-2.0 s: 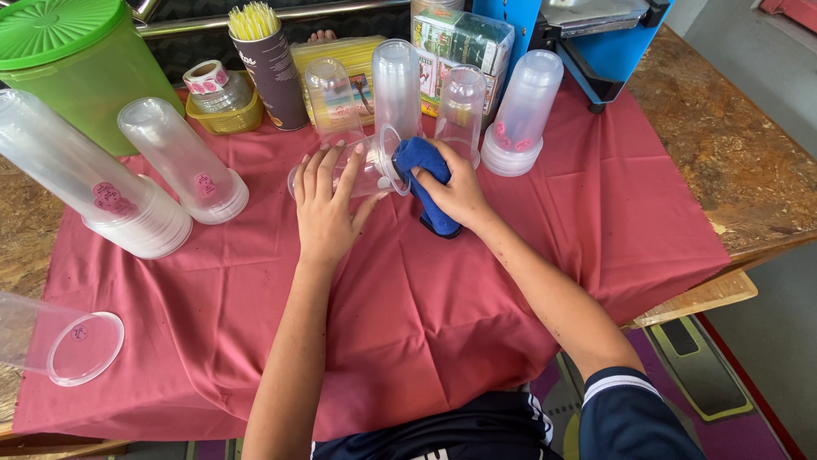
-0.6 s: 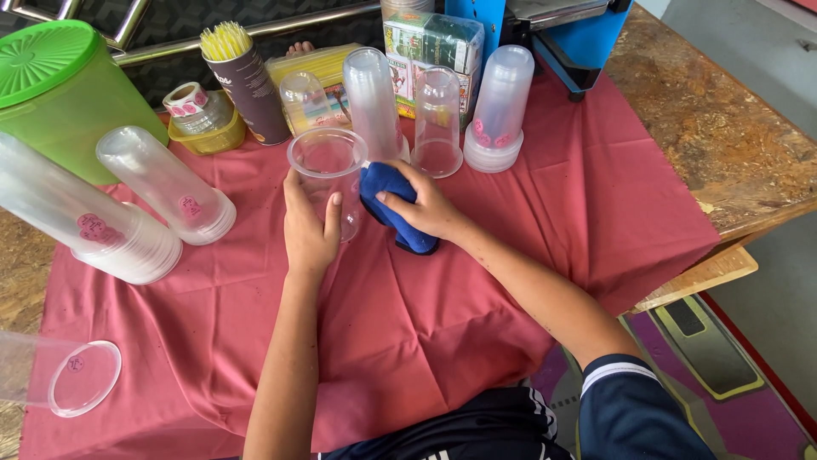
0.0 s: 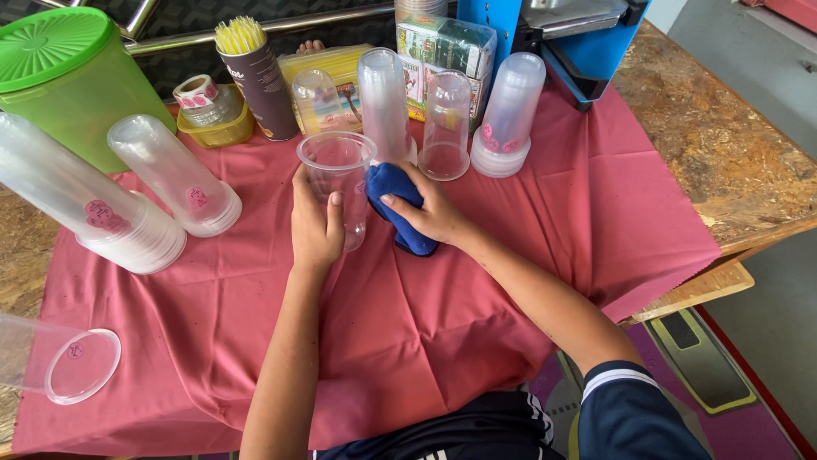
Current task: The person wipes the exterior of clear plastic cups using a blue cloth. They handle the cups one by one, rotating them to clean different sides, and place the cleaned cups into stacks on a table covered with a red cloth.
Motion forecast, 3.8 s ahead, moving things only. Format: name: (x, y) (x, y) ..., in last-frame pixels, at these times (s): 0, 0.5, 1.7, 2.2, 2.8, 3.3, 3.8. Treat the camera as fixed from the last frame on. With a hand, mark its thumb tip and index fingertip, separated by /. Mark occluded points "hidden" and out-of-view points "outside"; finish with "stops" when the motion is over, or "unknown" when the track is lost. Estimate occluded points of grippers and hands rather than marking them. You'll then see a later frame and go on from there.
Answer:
blue cloth: (397, 204) (394, 220) (395, 245) (398, 237) (403, 208) (399, 216) (394, 223)
clear plastic cup with pink sticker: (338, 189) (326, 189) (290, 187) (318, 196) (340, 214) (335, 212) (328, 208)
left hand: (335, 192)/(308, 156) (304, 190)/(307, 166) (247, 181)/(294, 162) (276, 169)/(335, 183) (301, 176)/(360, 190) (301, 174)/(347, 182) (284, 172)/(335, 173)
right hand: (382, 196)/(380, 162) (379, 216)/(369, 186) (373, 249)/(361, 221) (374, 228)/(367, 213) (384, 186)/(382, 176) (381, 197)/(377, 187) (374, 206)/(370, 191)

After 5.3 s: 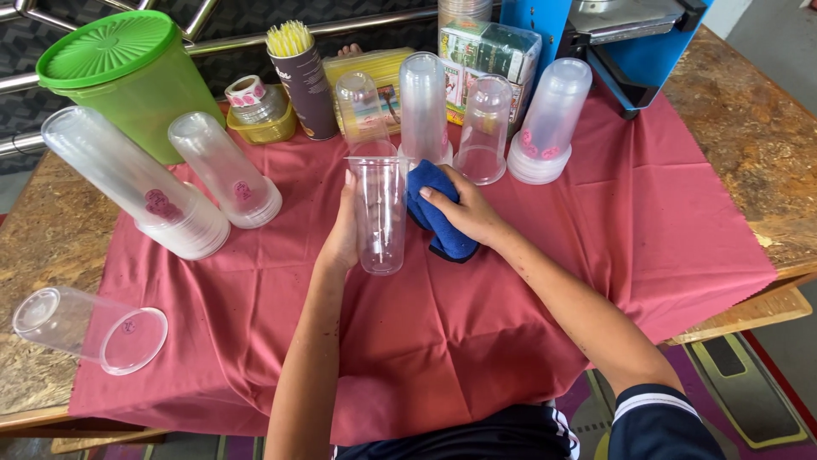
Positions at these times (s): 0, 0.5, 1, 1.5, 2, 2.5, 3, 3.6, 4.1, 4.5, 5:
blue cloth: (438, 212) (438, 213) (435, 218) (433, 222) (434, 223) (433, 233) (435, 244) (426, 263) stops
clear plastic cup with pink sticker: (380, 213) (381, 214) (378, 211) (378, 209) (377, 209) (373, 205) (364, 200) (338, 164) (269, 115) (179, 115) (212, 159)
left hand: (347, 173)/(388, 179) (350, 167)/(395, 182) (343, 167)/(391, 178) (343, 169)/(391, 180) (344, 168)/(391, 178) (336, 167)/(384, 174) (317, 169)/(368, 169) (284, 174)/(326, 172) (304, 176)/(299, 167) (335, 180)/(297, 184) (344, 182)/(307, 183)
right hand: (420, 193)/(420, 184) (422, 194)/(420, 182) (418, 200)/(413, 184) (415, 207)/(410, 185) (417, 207)/(412, 188) (412, 217)/(406, 202) (411, 246)/(403, 228) (401, 226)/(406, 167) (307, 119)/(312, 55) (179, 97)/(147, 57) (187, 139)/(161, 106)

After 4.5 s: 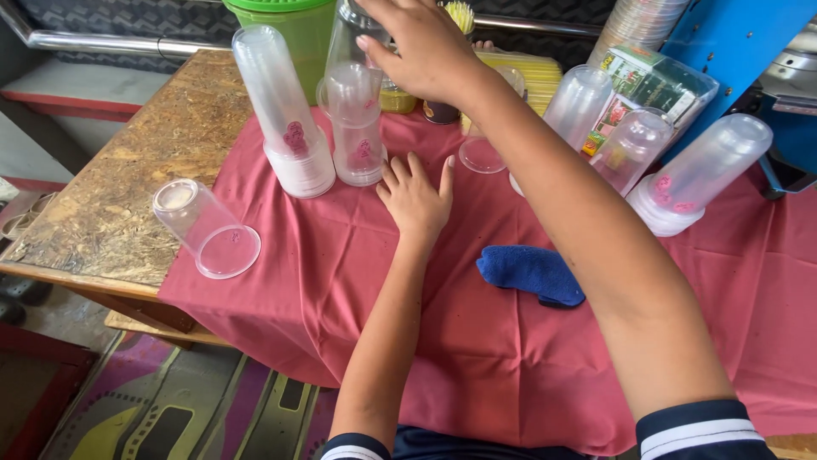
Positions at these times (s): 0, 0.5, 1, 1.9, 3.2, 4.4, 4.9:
clear plastic cup with pink sticker: (355, 57) (351, 108) (357, 111) stops
stack of clear plastic cups: (569, 121) (569, 121) (569, 121) (569, 121) (551, 153) (542, 155) (536, 150)
left hand: (450, 162)/(409, 155) (454, 168)/(416, 158) (450, 181)/(426, 168) (495, 189)/(477, 160) (530, 227)/(497, 164) (520, 217)/(509, 187) (502, 202)/(504, 189)
right hand: (361, 41)/outside (340, 82)/(327, 46) (340, 87)/(331, 48) (553, 118)/(628, 87) (539, 132)/(596, 115) (546, 130)/(578, 114) (540, 120)/(566, 100)

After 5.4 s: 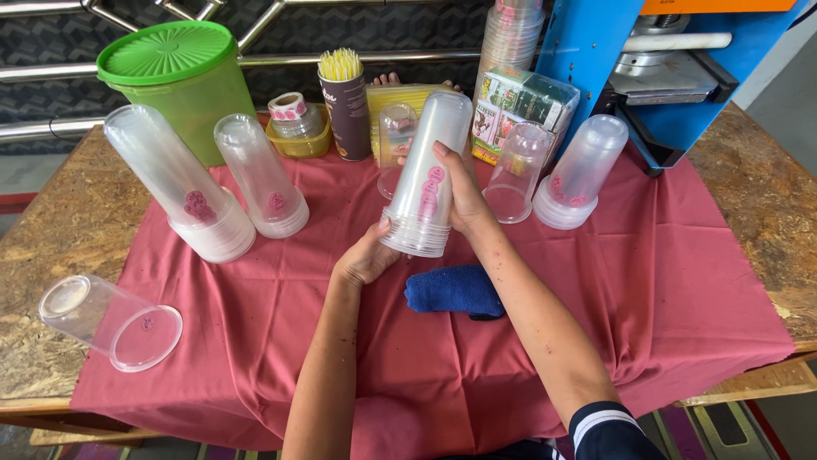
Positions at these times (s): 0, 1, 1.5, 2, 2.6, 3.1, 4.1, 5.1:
blue cloth: (453, 291) (453, 291) (453, 291) (453, 291) (453, 291) (440, 284) (471, 201) (445, 222)
clear plastic cup with pink sticker: hidden (515, 154) (520, 162) (501, 146) (414, 170) (362, 198) (415, 242) (408, 233)
stack of clear plastic cups: (429, 174) (429, 184) (442, 173) (449, 173) (461, 160) stops
left hand: (388, 220)/(415, 217) (443, 245)/(411, 203) (459, 231)/(421, 188) (461, 227)/(419, 173) (402, 184)/(396, 166) (368, 194)/(359, 180) (410, 214)/(421, 210) (380, 203)/(422, 210)
right hand: (432, 141)/(431, 127) (548, 160)/(540, 128) (569, 176)/(538, 147) (553, 175)/(514, 163) (470, 203)/(434, 210) (432, 299)/(419, 268) (467, 225)/(470, 183) (440, 239)/(447, 201)

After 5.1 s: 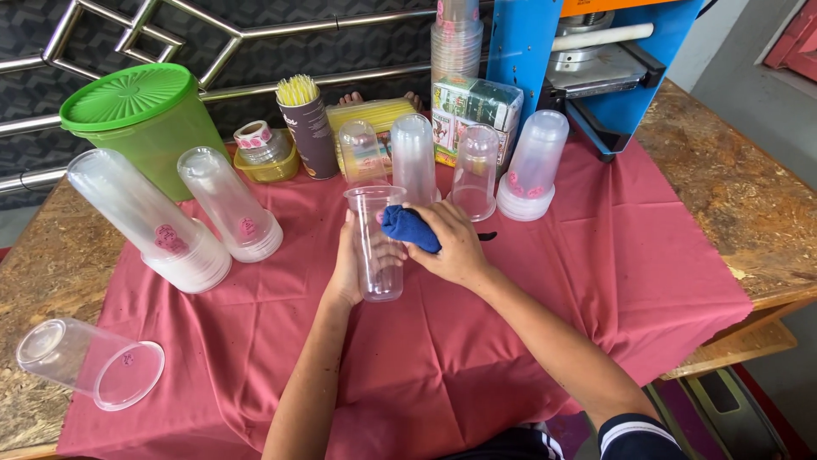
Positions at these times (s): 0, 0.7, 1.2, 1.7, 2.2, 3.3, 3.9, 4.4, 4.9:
blue cloth: (410, 227) (403, 247) (402, 250) (399, 257) (405, 245) (418, 224) (397, 245) (393, 264) (392, 265)
clear plastic cup with pink sticker: (379, 243) (362, 235) (361, 236) (353, 232) (371, 238) (384, 248) (377, 244) (366, 233) (366, 229)
left hand: (348, 217)/(390, 219) (327, 211)/(360, 215) (325, 212)/(361, 217) (315, 215)/(355, 215) (346, 207)/(377, 203) (369, 212)/(387, 215) (351, 202)/(381, 205) (333, 215)/(363, 209) (343, 205)/(364, 210)
right hand: (406, 244)/(407, 207) (397, 261)/(398, 225) (396, 265)/(394, 231) (391, 270)/(392, 237) (397, 257)/(400, 224) (410, 234)/(419, 200) (394, 260)/(393, 227) (388, 289)/(398, 259) (389, 286)/(395, 254)

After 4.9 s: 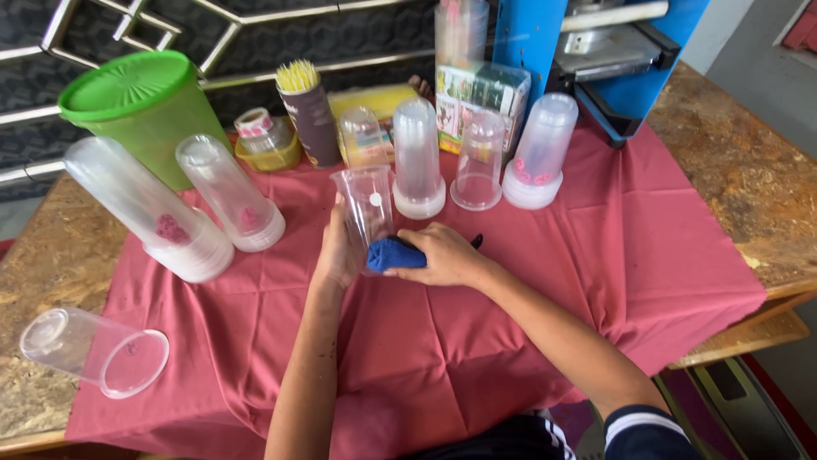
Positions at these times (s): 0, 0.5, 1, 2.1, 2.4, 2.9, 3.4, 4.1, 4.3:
blue cloth: (394, 256) (401, 242) (418, 219) (425, 206) (424, 208) (417, 216) (410, 226) (402, 239) (401, 239)
clear plastic cup with pink sticker: (368, 218) (366, 226) (377, 227) (383, 240) (387, 244) (381, 241) (373, 239) (359, 226) (352, 223)
left hand: (344, 194)/(365, 199) (328, 203)/(356, 195) (360, 201)/(368, 189) (369, 203)/(379, 192) (378, 208)/(387, 198) (365, 203)/(383, 196) (344, 199)/(373, 203) (321, 196)/(348, 192) (315, 196)/(344, 193)
right hand: (390, 277)/(397, 244) (392, 254)/(408, 242) (410, 224)/(437, 237) (413, 222)/(434, 194) (412, 224)/(432, 196) (406, 231)/(423, 210) (400, 242)/(418, 222) (391, 256)/(406, 230) (392, 259)/(406, 229)

